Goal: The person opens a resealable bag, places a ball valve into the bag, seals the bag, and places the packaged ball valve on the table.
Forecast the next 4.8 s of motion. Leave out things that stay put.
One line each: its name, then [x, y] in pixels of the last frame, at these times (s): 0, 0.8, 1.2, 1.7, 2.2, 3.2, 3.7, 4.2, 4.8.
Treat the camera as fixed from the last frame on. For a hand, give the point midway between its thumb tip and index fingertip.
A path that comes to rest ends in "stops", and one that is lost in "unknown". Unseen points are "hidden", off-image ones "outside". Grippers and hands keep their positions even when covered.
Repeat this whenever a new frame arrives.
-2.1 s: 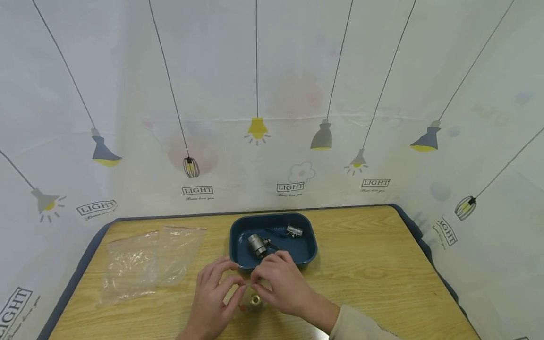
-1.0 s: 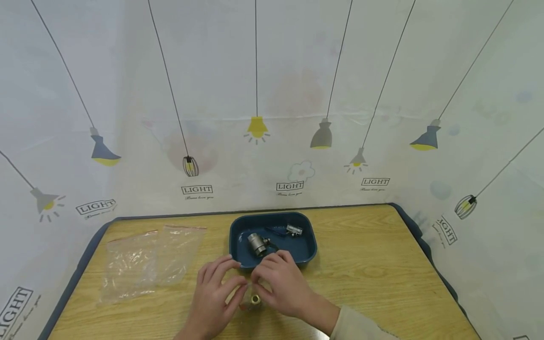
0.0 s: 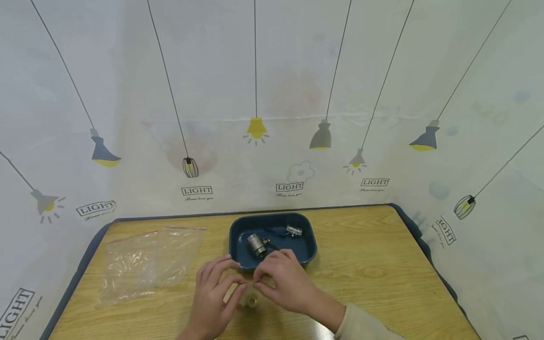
right hand: [255, 279] [260, 280] [261, 280] [263, 279] [265, 279] [271, 278] [273, 278] [276, 277] [279, 276]

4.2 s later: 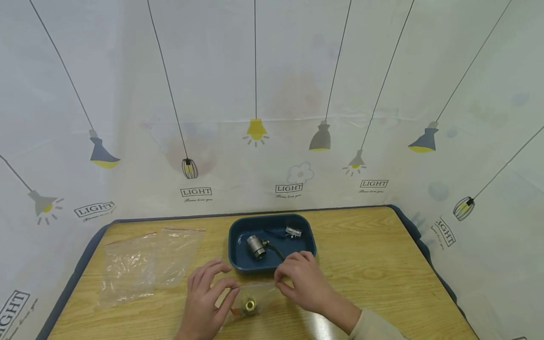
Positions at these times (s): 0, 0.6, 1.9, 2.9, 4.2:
right hand: [276, 278] [279, 278] [251, 279] [276, 275] [264, 291]

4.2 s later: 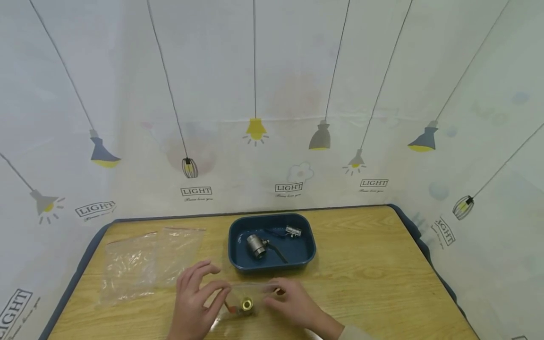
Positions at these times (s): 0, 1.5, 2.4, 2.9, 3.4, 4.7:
clear zip bag containing a red-handled ball valve: [248, 304] [259, 298] [310, 278] [335, 271] [340, 270] [341, 253]
left hand: [231, 282] [223, 280] [220, 283] stops
right hand: [264, 289] [278, 285] [319, 271] [343, 263] [350, 260] [351, 246]

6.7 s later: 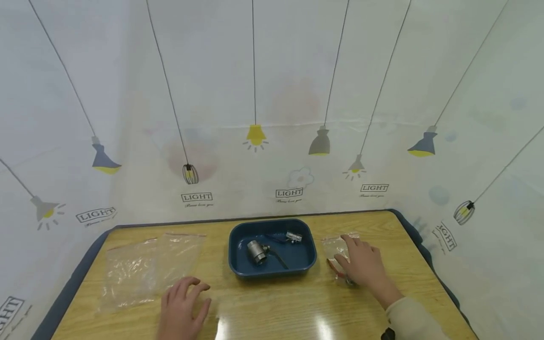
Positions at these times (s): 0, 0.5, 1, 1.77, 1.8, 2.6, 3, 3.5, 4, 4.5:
empty clear zip bag: [178, 259] [178, 259] [178, 259] [178, 259] [178, 259] [182, 257] [183, 259] [187, 266] [191, 279] [196, 289]
left hand: [214, 288] [205, 279] [205, 270] [207, 253] [207, 252] [205, 247] [205, 253] [207, 264] [208, 275] [213, 284]
right hand: [337, 241] [307, 253] [281, 270] [255, 290] [255, 290] [253, 293] [253, 294] [251, 293] [249, 288] [247, 287]

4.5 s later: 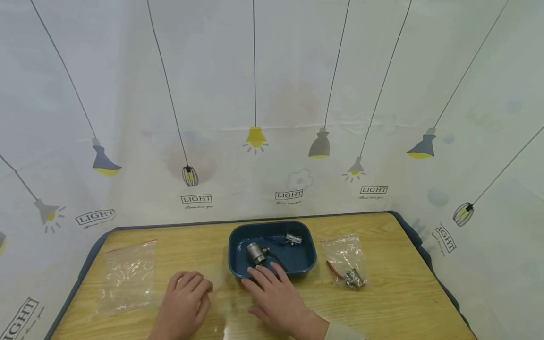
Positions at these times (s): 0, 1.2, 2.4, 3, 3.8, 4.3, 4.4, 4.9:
empty clear zip bag: [196, 291] [212, 313] [222, 316] [222, 318] [222, 318] [226, 318] stops
left hand: [213, 286] [240, 291] [245, 286] [245, 285] [249, 286] [248, 280] [248, 283] [251, 290]

